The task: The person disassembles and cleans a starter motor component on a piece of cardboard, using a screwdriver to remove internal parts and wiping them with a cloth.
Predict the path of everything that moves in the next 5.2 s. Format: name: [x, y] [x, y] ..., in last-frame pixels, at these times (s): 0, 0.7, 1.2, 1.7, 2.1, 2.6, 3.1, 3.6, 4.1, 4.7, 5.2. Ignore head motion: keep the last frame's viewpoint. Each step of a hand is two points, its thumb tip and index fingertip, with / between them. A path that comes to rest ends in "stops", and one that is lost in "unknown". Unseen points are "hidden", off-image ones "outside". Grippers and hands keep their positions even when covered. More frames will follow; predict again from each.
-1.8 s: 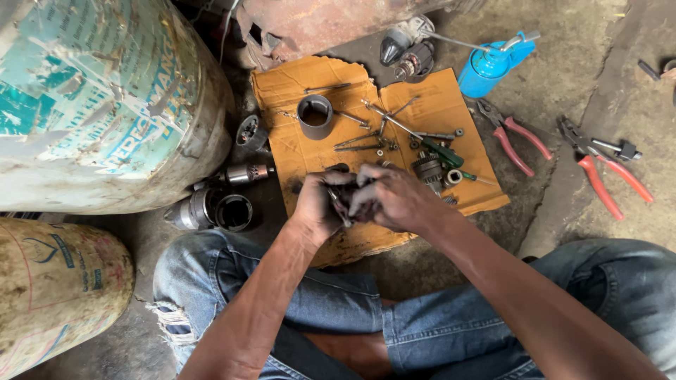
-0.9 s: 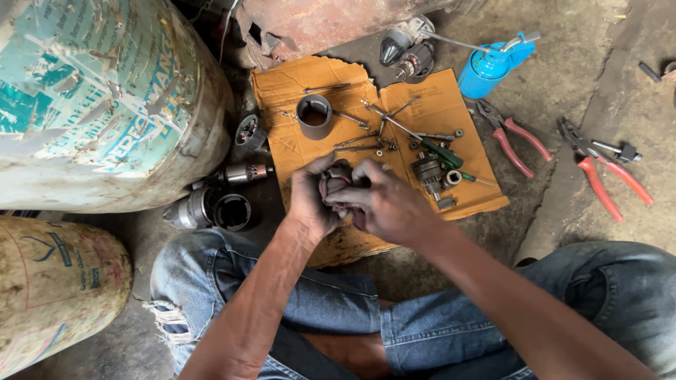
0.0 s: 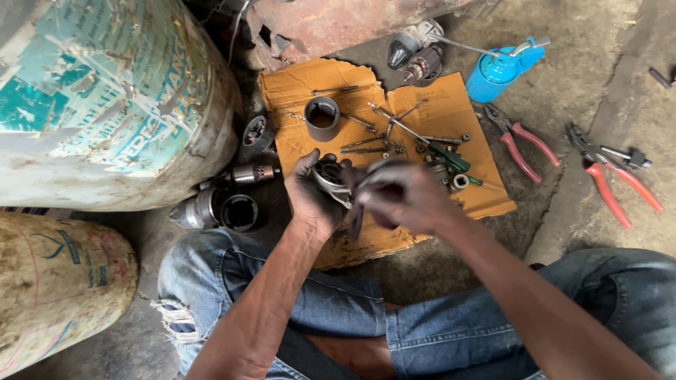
grey metal starter motor end housing: [332, 182] [345, 196] [361, 201] [365, 210] [361, 193] [376, 207] [351, 196] [347, 193] [332, 184] [333, 186] [330, 179]
maroon cloth rag: [364, 198] [358, 229] [369, 211] [374, 210] [379, 214] [384, 219] [438, 232] [419, 278] stops
small brown sandpaper piece: hidden [395, 187] [395, 187] [395, 187] [395, 187] [395, 187] [395, 187] [396, 183] [361, 205] [359, 190] [362, 192]
left hand: [313, 153]/[329, 158] [338, 165]/[357, 183] [345, 157]/[381, 181] [344, 164]/[387, 185] [323, 156]/[373, 166] [350, 174]/[394, 187] [339, 162]/[365, 165] [329, 154]/[370, 167] [318, 156]/[332, 160] [323, 170]/[319, 158] [321, 171]/[320, 154]
right hand: [362, 205]/[362, 194] [361, 224]/[355, 216] [358, 192]/[358, 181] [366, 172]/[376, 169] [369, 203]/[368, 192] [384, 172]/[384, 164] [410, 225]/[407, 210] [398, 200]/[404, 185] [342, 211]/[343, 203] [353, 198]/[359, 192] [342, 218]/[344, 213]

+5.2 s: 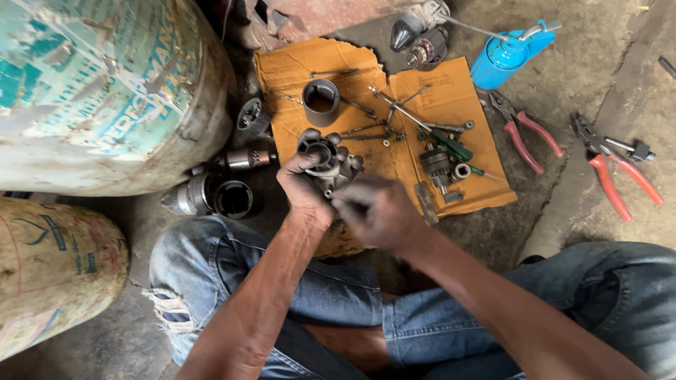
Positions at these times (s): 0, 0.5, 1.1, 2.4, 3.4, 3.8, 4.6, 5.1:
grey metal starter motor end housing: [325, 165] [325, 165] [329, 168] [351, 183] [352, 187] stops
left hand: [316, 156]/[315, 138] [318, 161]/[316, 135] [312, 152]/[323, 136] [338, 156]/[360, 163] [340, 155]/[361, 173] [344, 163]/[356, 161] [350, 166]/[368, 166] [352, 161]/[372, 168]
right hand: [338, 205]/[340, 200] [353, 185]/[356, 179] [356, 187]/[357, 180] [358, 194]/[356, 191] [356, 192]/[356, 183] [357, 183]/[359, 177] stops

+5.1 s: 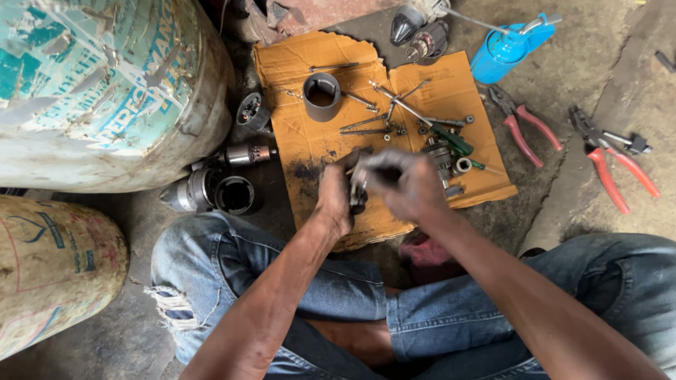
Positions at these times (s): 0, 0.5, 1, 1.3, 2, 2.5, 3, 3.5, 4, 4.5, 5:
grey metal starter motor end housing: [356, 184] [357, 174] [357, 176] [359, 176] [359, 175] [358, 175] [351, 187] [339, 175] [339, 164] [333, 164] [345, 162]
small brown sandpaper piece: hidden hidden hidden hidden hidden hidden hidden [358, 193] [359, 174] [356, 170] [372, 155]
left hand: [354, 154]/[374, 161] [347, 149]/[368, 148] [348, 147]/[363, 162] [350, 144]/[363, 161] [349, 146]/[359, 149] [343, 146]/[358, 151] [352, 142]/[374, 157] [342, 135]/[355, 162] [320, 147]/[345, 144] [312, 152]/[343, 143] [340, 149]/[352, 133]
right hand: [360, 178]/[364, 169] [358, 189]/[361, 177] [364, 175]/[368, 168] [364, 174]/[366, 167] [367, 172]/[367, 164] [364, 188]/[364, 181] [350, 186]/[346, 182] [370, 184]/[349, 189] [362, 176]/[363, 167] [354, 176]/[362, 169] [378, 159]/[378, 155]

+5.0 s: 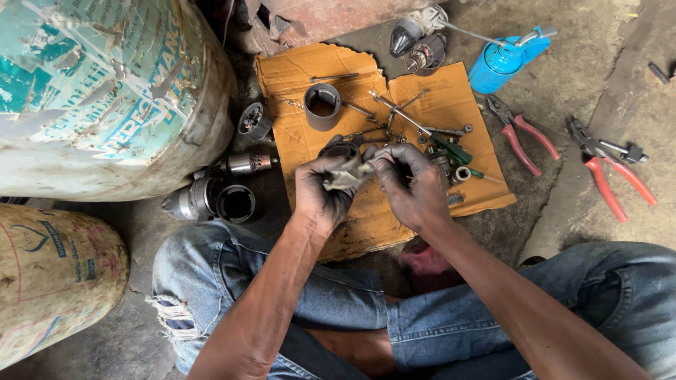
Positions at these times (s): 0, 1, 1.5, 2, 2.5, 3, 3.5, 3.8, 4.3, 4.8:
grey metal starter motor end housing: [346, 169] [340, 165] [341, 170] [338, 173] [352, 181] [352, 181] [350, 182] [350, 188] [346, 178] [344, 175]
small brown sandpaper piece: [373, 161] [364, 178] [368, 175] [370, 183] [375, 185] [374, 186] [375, 181] [375, 189] [378, 180] [386, 174]
left hand: [341, 156]/[354, 140] [342, 168]/[346, 140] [343, 161]/[336, 140] [339, 169]/[331, 145] [340, 161]/[362, 150] [340, 159]/[364, 158] [339, 157]/[362, 154] [349, 165]/[369, 167] [334, 162]/[357, 148] [336, 162]/[357, 149]
right hand: [379, 165]/[379, 162] [359, 181]/[364, 176] [367, 182]/[369, 185] [364, 187]/[366, 184] [403, 182]/[375, 181] [391, 180]/[374, 180] [390, 181]/[378, 183] [402, 186]/[377, 192] [404, 175]/[385, 182] [409, 171]/[392, 175]

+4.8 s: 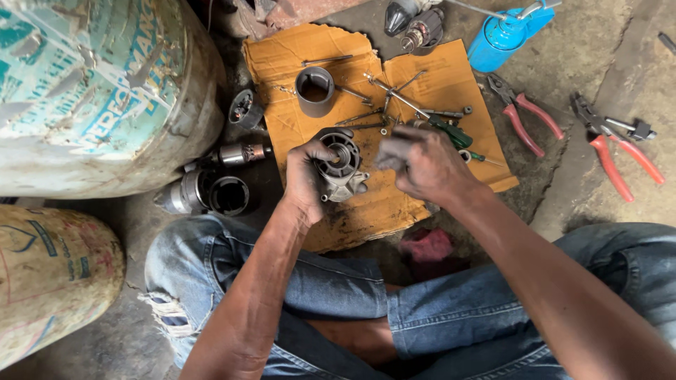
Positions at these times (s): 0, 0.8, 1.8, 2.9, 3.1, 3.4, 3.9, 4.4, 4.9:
grey metal starter motor end housing: [338, 165] [324, 160] [339, 151] [327, 156] [319, 151] [323, 158] [337, 160] stops
maroon cloth rag: [428, 248] [423, 256] [348, 183] [395, 207] [391, 220] [392, 212] [392, 212] [370, 135] [356, 139]
small brown sandpaper piece: [382, 161] [378, 143] stops
blue oil can with long spout: [496, 44] [496, 44] [496, 44] [496, 44] [496, 44] [496, 44] [499, 46] [515, 48] [482, 129]
left hand: [328, 151]/[351, 137] [311, 139]/[327, 133] [321, 129]/[340, 131] [296, 126]/[319, 127] [290, 128]/[312, 130] [306, 127]/[317, 133] [346, 160]/[325, 129] [338, 123]/[347, 131] [317, 107]/[348, 111]
right hand: [406, 158]/[387, 163] [404, 252]/[421, 218] [339, 183]/[345, 169] [387, 186]/[394, 181] [393, 197]/[385, 179] [498, 33]/[532, 16] [509, 37]/outside [516, 64]/[534, 54] [529, 78]/[517, 101]

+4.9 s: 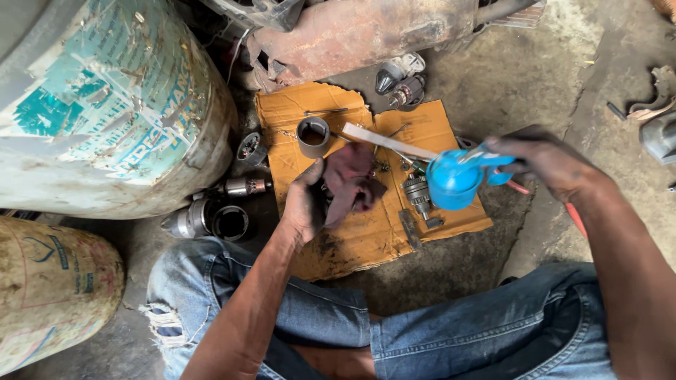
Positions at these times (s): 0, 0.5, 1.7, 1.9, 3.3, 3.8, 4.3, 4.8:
maroon cloth rag: [350, 183] [341, 208] [365, 213] stops
blue oil can with long spout: [457, 178] [454, 191] [458, 195] [457, 193] [450, 193] [447, 193] [453, 189] [463, 180]
left hand: [318, 156]/[344, 159] [327, 169]/[335, 177] [328, 199]/[340, 196] [348, 218]/[334, 217] [326, 194]/[339, 194] [324, 184]/[334, 184] [323, 182]/[336, 188] [332, 194]/[340, 184]
right hand: [493, 139]/[486, 156] [468, 166]/[502, 191] [473, 181]/[482, 179] [470, 183]/[480, 177] [468, 185]/[477, 175] [468, 184]/[480, 173] [473, 174]/[488, 179] [488, 162]/[493, 165]

